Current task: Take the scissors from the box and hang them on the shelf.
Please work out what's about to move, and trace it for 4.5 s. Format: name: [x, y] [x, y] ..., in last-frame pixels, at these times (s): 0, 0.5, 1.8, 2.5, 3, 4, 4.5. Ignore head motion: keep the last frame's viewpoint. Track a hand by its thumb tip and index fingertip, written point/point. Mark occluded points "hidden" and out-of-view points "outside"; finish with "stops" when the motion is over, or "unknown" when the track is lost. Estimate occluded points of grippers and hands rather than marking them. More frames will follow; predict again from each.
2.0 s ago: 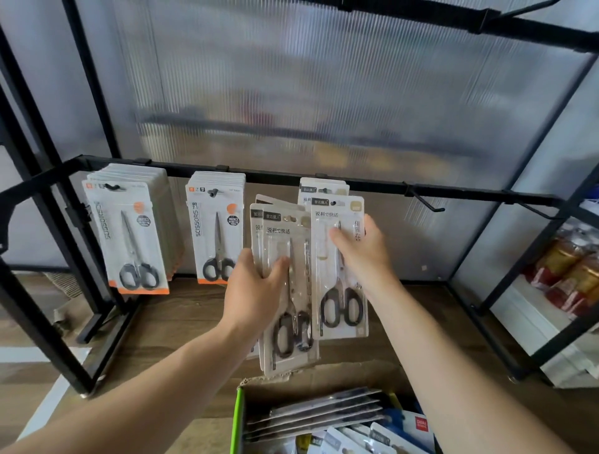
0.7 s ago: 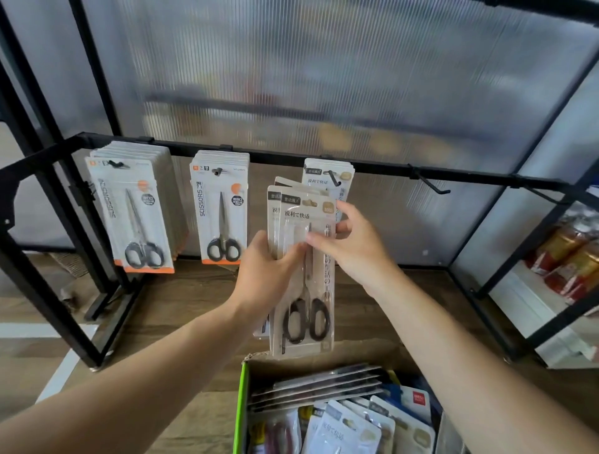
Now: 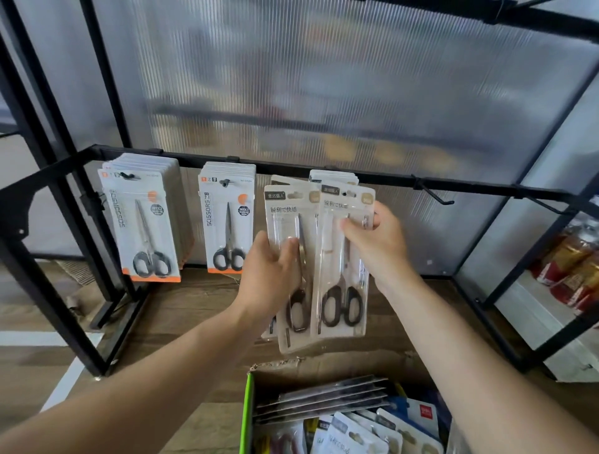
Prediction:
white pack of black scissors: [343, 262] [342, 253] [336, 196] hidden hidden hidden hidden
white pack of black scissors: [294, 268] [292, 270] [319, 286] [346, 258] [342, 235] hidden hidden
white pack of black scissors: hidden hidden hidden [293, 263] [303, 266] [345, 258] [337, 236]
left hand: [291, 235]/[283, 259] [278, 239]/[270, 256] [317, 252]/[297, 268] [281, 238]/[277, 260] [291, 239]/[283, 264] [333, 232]/[330, 251] [328, 243]/[326, 233]
right hand: [343, 224]/[346, 207] [336, 220]/[344, 206] [321, 234]/[334, 225] [357, 212]/[363, 197] [345, 199]/[356, 205] [353, 226]/[359, 212] [345, 214]/[352, 206]

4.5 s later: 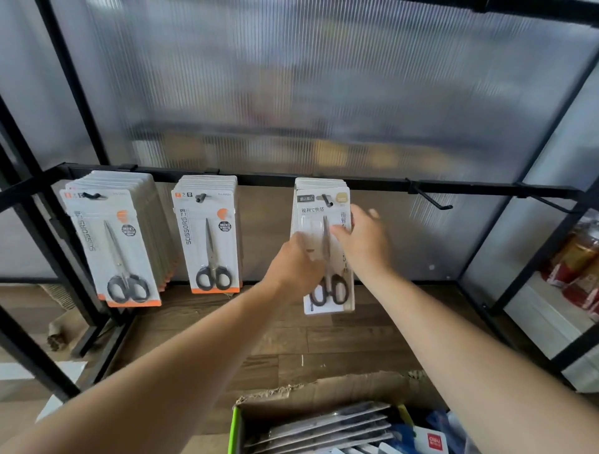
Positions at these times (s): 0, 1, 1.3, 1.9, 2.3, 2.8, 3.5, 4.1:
white pack of black scissors: hidden outside outside outside outside outside outside [329, 439]
left hand: [316, 258]/[315, 246] outside/[368, 448] outside outside outside outside outside [329, 384]/[333, 375]
right hand: [335, 224]/[343, 215] [372, 431]/[390, 427] outside outside outside outside outside/[361, 446] [329, 360]/[337, 349]

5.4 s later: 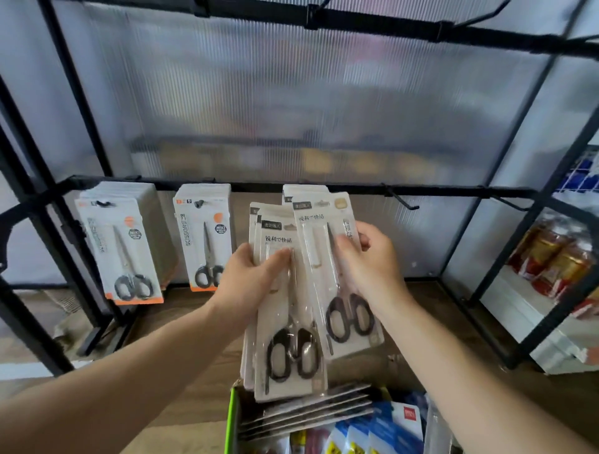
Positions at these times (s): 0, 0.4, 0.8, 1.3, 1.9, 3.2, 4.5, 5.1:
white pack of black scissors: [338, 273] [324, 271] [317, 249] [315, 233] hidden hidden hidden hidden
white pack of black scissors: [289, 307] [268, 295] [273, 296] [279, 299] [312, 278] [310, 236] hidden hidden
white pack of black scissors: hidden hidden hidden hidden [265, 290] [274, 296] [310, 280] [314, 258]
left hand: [288, 247]/[277, 249] [260, 238]/[251, 239] [266, 240]/[256, 252] [271, 241]/[261, 251] [277, 230]/[268, 245] [272, 241]/[263, 255] [264, 232]/[250, 254] [248, 236]/[229, 257]
right hand: [339, 235]/[337, 224] [328, 235]/[321, 232] [320, 223]/[323, 227] [326, 219]/[334, 220] [315, 237]/[316, 225] [322, 222]/[322, 219] [310, 237]/[320, 233] [322, 226]/[317, 221]

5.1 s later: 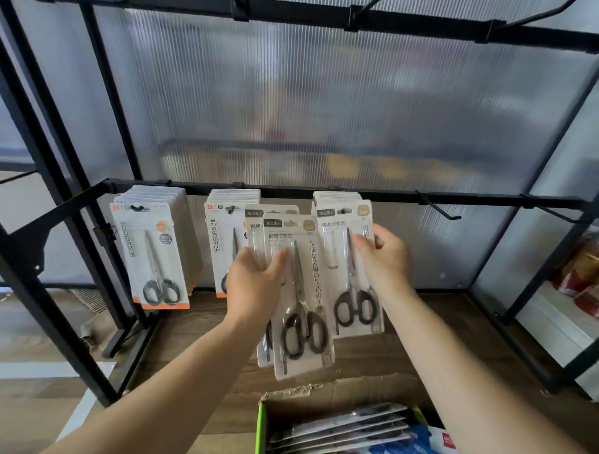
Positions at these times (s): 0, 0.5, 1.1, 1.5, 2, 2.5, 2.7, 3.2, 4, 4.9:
white pack of black scissors: [349, 269] [341, 256] [347, 227] hidden hidden hidden hidden hidden hidden hidden
white pack of black scissors: [299, 295] [289, 289] [310, 302] [352, 294] [350, 271] [346, 243] [346, 243] hidden hidden hidden
white pack of black scissors: hidden hidden hidden [295, 282] [294, 285] [302, 289] [316, 279] [347, 277] [340, 254] [340, 254]
left hand: [282, 245]/[263, 266] [284, 245]/[265, 267] [304, 244]/[281, 265] [287, 237]/[283, 263] [280, 242]/[276, 268] [292, 245]/[285, 272] [303, 239]/[297, 265] [331, 264]/[325, 235] [330, 298]/[321, 258] outside
right hand: [357, 235]/[352, 230] [354, 233]/[352, 250] [326, 243]/[330, 240] [351, 243]/[352, 237] [362, 241]/[355, 239] [352, 242]/[375, 226] [343, 234]/[351, 220] [352, 253]/[356, 227] [363, 280]/[381, 251] [477, 447]/[448, 398]

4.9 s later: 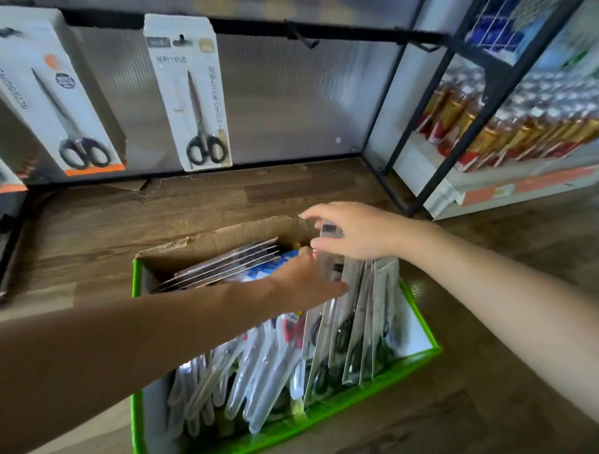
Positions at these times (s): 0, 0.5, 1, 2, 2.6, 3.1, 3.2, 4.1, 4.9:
white pack of black scissors: hidden hidden [382, 303] [268, 274] [283, 252] [292, 233] [288, 220] [310, 232] [315, 233]
bunch of packaged black scissors: [344, 314] [358, 305] [345, 310] [308, 307] [299, 321] [308, 300] [306, 287] [296, 288] [300, 296]
white pack of black scissors: hidden hidden hidden hidden hidden hidden hidden [242, 213] [254, 215]
left hand: [345, 285]/[319, 263] [355, 278]/[345, 264] [368, 301]/[352, 279] [282, 258]/[278, 246] [292, 235]/[281, 217] [295, 210]/[284, 202] [287, 197]/[278, 200] [281, 237]/[281, 241] [271, 250]/[270, 242]
right hand: [312, 241]/[298, 216] [370, 269]/[356, 213] [360, 270]/[357, 212] [270, 208]/[286, 189] [275, 218]/[283, 216] [287, 200]/[304, 211] [285, 200]/[300, 210] [303, 238]/[303, 234] [310, 242]/[307, 239]

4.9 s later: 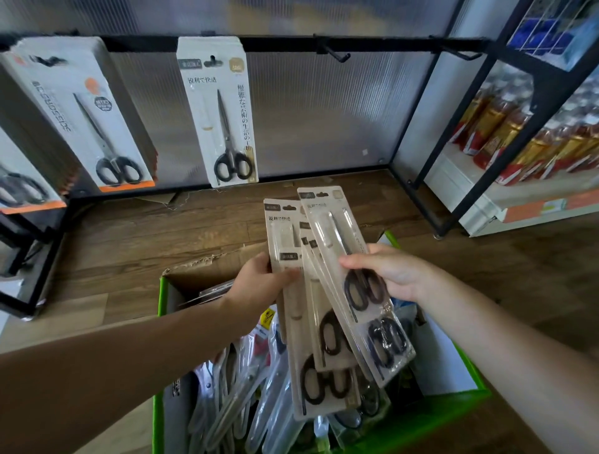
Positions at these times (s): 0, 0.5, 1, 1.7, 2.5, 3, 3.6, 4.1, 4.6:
white pack of black scissors: [343, 255] [335, 247] [311, 265] [332, 217] [332, 232] [310, 237] [322, 188] [367, 130] [359, 128]
bunch of packaged black scissors: [328, 323] [327, 324] [325, 344] [304, 288] [285, 253] [277, 256] [279, 202] [314, 147] [299, 150]
white pack of black scissors: [282, 239] [275, 262] [262, 307] [203, 363] [203, 363] [203, 363] [203, 363] hidden hidden
left hand: [298, 272]/[296, 263] [273, 246]/[288, 269] [265, 275]/[279, 279] [298, 243]/[301, 263] [283, 252]/[277, 234] [280, 205]/[291, 210] [303, 163]/[298, 160] [342, 91]/[308, 119] [307, 115]/[286, 127]
right hand: [339, 264]/[335, 261] [330, 264]/[325, 246] [311, 283]/[313, 257] [322, 235]/[319, 218] [324, 241]/[319, 230] [304, 247]/[302, 232] [311, 170]/[323, 160] [356, 86]/[384, 50] [350, 91]/[373, 57]

